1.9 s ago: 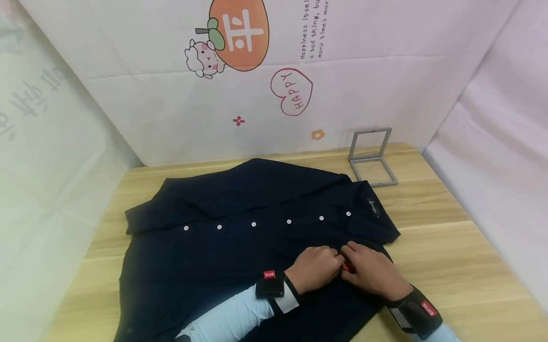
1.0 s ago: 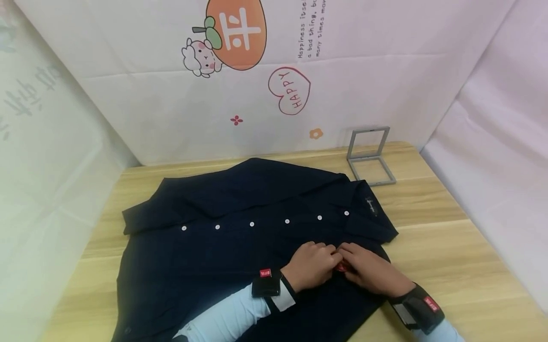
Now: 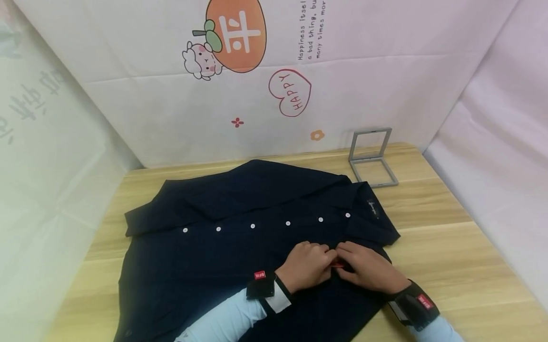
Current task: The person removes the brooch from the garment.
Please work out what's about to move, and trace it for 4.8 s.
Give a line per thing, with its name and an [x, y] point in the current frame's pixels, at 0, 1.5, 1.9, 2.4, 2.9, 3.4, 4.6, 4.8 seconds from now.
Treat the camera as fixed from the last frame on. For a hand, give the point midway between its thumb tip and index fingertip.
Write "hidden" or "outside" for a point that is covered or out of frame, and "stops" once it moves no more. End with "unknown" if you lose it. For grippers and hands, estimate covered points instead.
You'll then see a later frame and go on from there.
right hand: [341, 268] [341, 265] [341, 266] [341, 267] [347, 265] [348, 267] [356, 265] [356, 264]

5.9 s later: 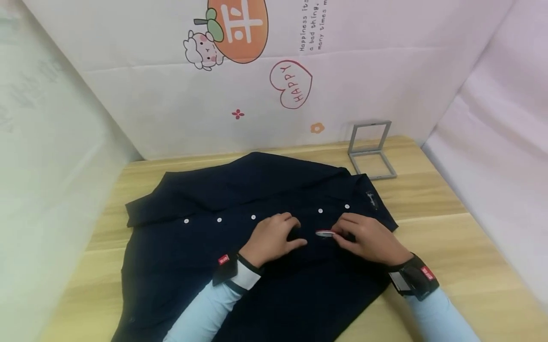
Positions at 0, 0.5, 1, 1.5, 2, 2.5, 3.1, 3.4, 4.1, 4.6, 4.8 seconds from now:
round red and gold brooch: [325, 233] [281, 216] [255, 205] [249, 205] [245, 198] [254, 202] stops
left hand: [308, 236] [272, 214] [251, 206] [247, 205] [241, 201] [251, 203] [254, 207] stops
right hand: [339, 237] [295, 218] [270, 206] [263, 203] [258, 200] [258, 205] stops

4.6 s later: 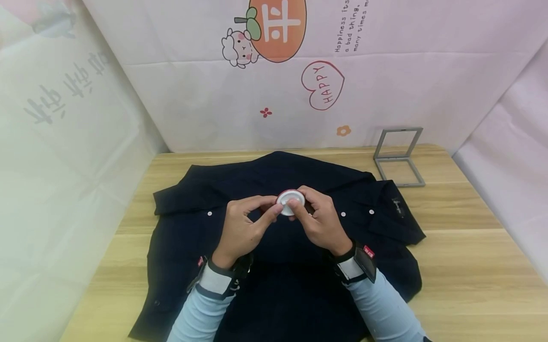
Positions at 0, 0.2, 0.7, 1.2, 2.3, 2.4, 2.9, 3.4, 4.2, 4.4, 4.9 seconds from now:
round red and gold brooch: [290, 202] [290, 202] [287, 203] [285, 201] [295, 201] [294, 201] [299, 199] [337, 178] [390, 162] [395, 166] [398, 170]
left hand: [287, 206] [287, 206] [285, 204] [284, 203] [298, 207] [298, 207] [301, 210] [331, 206] [372, 212] [372, 218] [367, 220]
right hand: [292, 203] [292, 203] [291, 205] [293, 202] [309, 200] [309, 200] [312, 198] [350, 179] [404, 163] [412, 167] [413, 173]

